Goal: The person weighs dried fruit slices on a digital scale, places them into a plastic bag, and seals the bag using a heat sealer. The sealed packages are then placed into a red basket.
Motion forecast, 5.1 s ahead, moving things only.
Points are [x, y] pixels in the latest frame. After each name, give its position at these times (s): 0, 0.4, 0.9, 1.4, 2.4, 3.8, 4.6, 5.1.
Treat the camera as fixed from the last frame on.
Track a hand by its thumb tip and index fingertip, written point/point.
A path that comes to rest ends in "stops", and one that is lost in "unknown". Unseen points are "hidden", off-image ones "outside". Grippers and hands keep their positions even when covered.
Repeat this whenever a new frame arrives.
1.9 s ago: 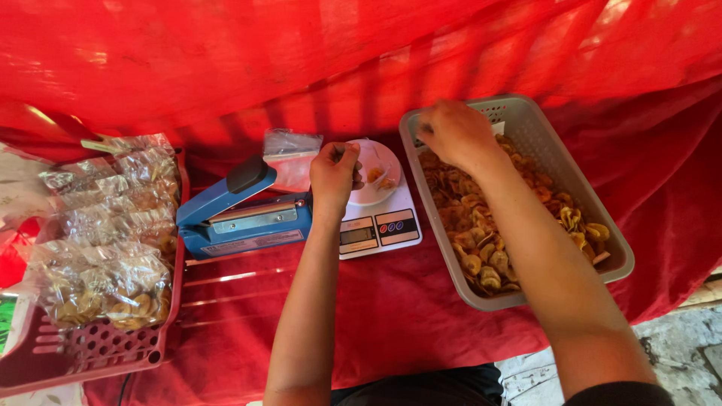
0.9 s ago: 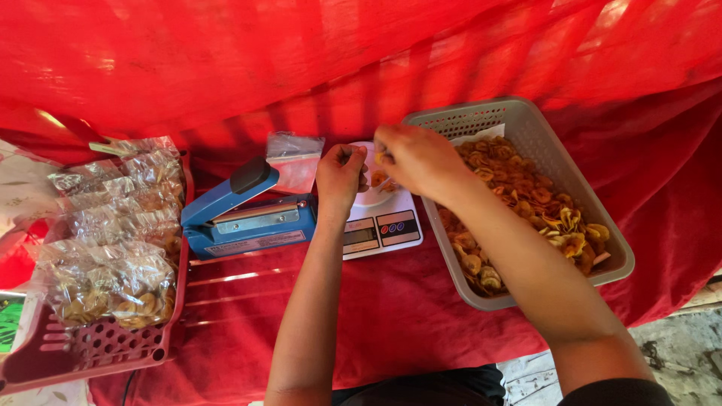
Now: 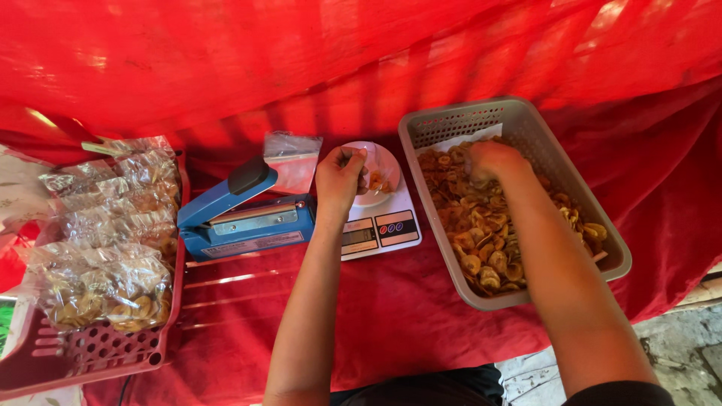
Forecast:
small clear plastic bag of banana chips: [376, 178] [376, 178] [375, 178] [372, 181] [358, 177] [367, 168] [370, 175] [370, 175]
pinch of yellow banana chips: hidden hidden [454, 163] [360, 151] hidden hidden hidden hidden
left hand: [361, 150]/[361, 158] [361, 150]/[361, 159] [358, 149]/[359, 157] [350, 155]/[354, 158] [336, 152]/[338, 157] [355, 162]/[347, 164] [342, 177]/[318, 166] [368, 195]/[350, 177]
right hand: [477, 182]/[472, 170] [456, 190]/[465, 173] [460, 163]/[461, 166] [367, 148]/[363, 147] [379, 181]/[371, 164] [390, 175]/[377, 168] [425, 145]/[423, 138] [495, 154]/[498, 152]

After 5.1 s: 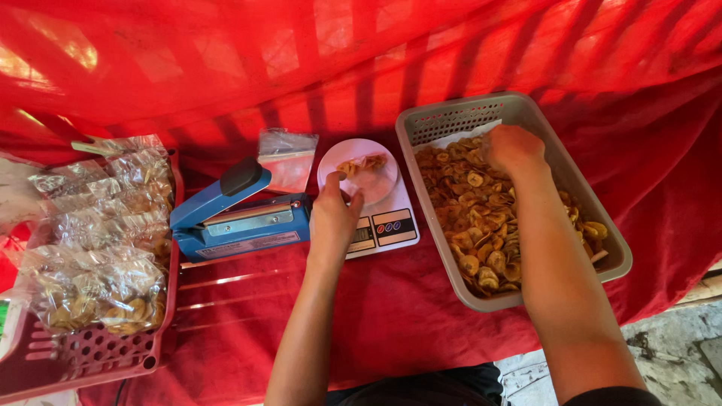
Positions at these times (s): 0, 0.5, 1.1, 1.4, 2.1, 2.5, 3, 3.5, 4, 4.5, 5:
left hand: [360, 192]/[342, 174] [354, 182]/[346, 172] [354, 177]/[348, 177] [354, 179]/[348, 177] [355, 185]/[350, 181] [354, 180]/[348, 181] [359, 181]/[354, 179] [360, 182]/[353, 180] [358, 183]/[354, 181] [356, 181]/[352, 182] [362, 184]/[355, 182]
right hand: [489, 150]/[492, 147] [482, 170]/[489, 161] [376, 190]/[373, 185] [398, 157]/[394, 156] [488, 159]/[495, 153] [389, 197]/[382, 190] [375, 185]/[375, 180] [478, 163]/[486, 157] [476, 176]/[478, 168] [371, 202]/[364, 195] [412, 160]/[416, 156]

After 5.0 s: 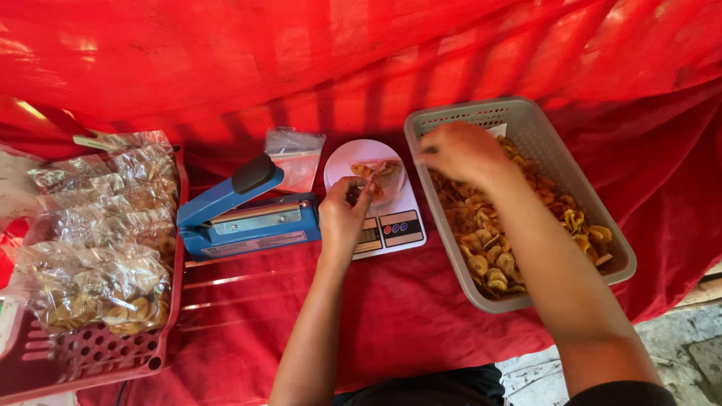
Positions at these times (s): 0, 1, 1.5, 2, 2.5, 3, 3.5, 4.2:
right hand: [421, 162]/[425, 159] [392, 207]/[393, 200] [386, 180]/[383, 176] [479, 181]/[478, 173] [448, 180]/[460, 171] [375, 192]/[377, 185] [486, 134]/[491, 128] [445, 168]/[455, 158]

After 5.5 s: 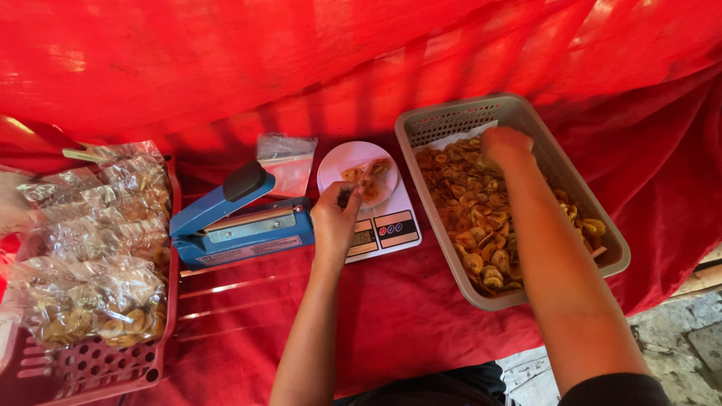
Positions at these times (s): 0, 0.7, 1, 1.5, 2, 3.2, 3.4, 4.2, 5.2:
right hand: [490, 156]/[490, 148] [373, 192]/[377, 181] [378, 190]/[378, 184] [478, 151]/[482, 148] [475, 154]/[470, 145] [412, 160]/[409, 154] [460, 143]/[469, 137] [382, 200]/[378, 191] [475, 164]/[473, 159]

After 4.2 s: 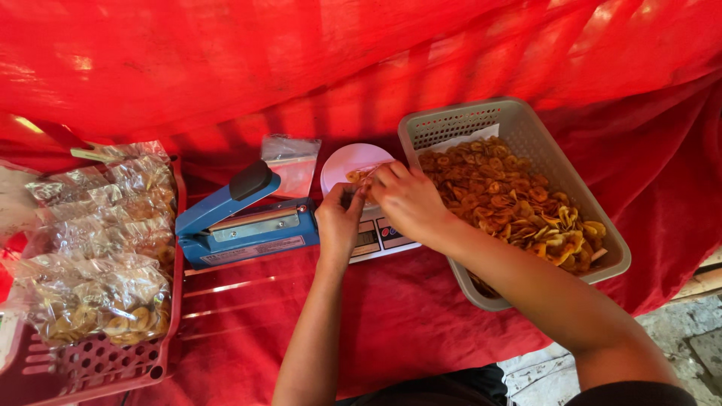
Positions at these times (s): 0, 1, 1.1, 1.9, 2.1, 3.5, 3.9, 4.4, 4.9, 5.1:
small clear plastic bag of banana chips: [363, 182] [371, 182] [372, 182] [373, 183] [372, 179] [368, 182] [364, 182] [364, 181] [364, 154] [363, 155]
left hand: [362, 188]/[359, 188] [364, 191]/[360, 191] [363, 189]/[360, 189] [364, 191]/[361, 191] [362, 190]/[361, 189] [364, 190]/[361, 190] [363, 190]/[362, 191] [354, 182]/[353, 182] [345, 135]/[341, 135] [343, 132]/[339, 131]
right hand: [384, 203]/[380, 194] [477, 167]/[475, 162] [478, 164]/[473, 159] [432, 170]/[427, 158] [381, 214]/[378, 204] [421, 170]/[421, 165] [380, 191]/[380, 187] [393, 194]/[389, 190] [394, 142]/[395, 138] [394, 141]/[393, 139]

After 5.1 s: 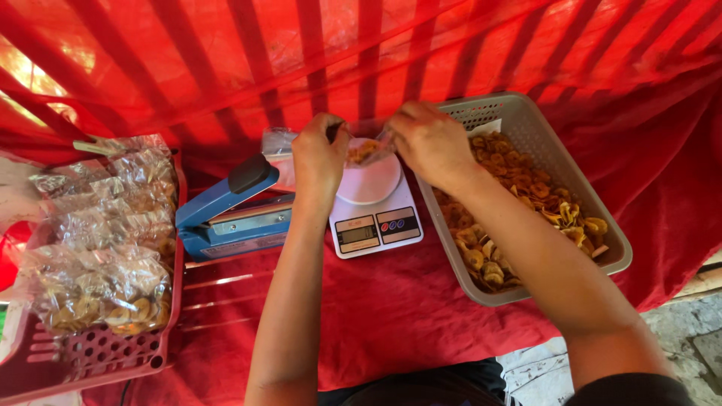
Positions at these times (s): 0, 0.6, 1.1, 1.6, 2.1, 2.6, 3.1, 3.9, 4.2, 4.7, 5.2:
small clear plastic bag of banana chips: [364, 148] [364, 150] [366, 167] [362, 167] [362, 167] [362, 167] [363, 165] [361, 163] [364, 164] [362, 166] [351, 167]
banana chip: hidden hidden hidden hidden hidden hidden hidden hidden hidden [458, 148] [351, 170]
left hand: [345, 125]/[341, 124] [338, 120]/[337, 115] [356, 166]/[348, 157] [331, 165]/[328, 162] [332, 165]/[327, 159] [354, 175]/[347, 165] [349, 176]/[343, 168] [348, 178]/[345, 168] [349, 178]/[346, 169] [357, 182]/[345, 166] [349, 186]/[338, 167]
right hand: [395, 134]/[395, 132] [387, 130]/[390, 124] [394, 189]/[383, 182] [411, 144]/[413, 134] [448, 124]/[446, 118] [492, 146]/[480, 133] [489, 150]/[477, 142] [480, 151]/[473, 135] [478, 156]/[472, 142] [464, 147]/[459, 150] [362, 174]/[363, 169]

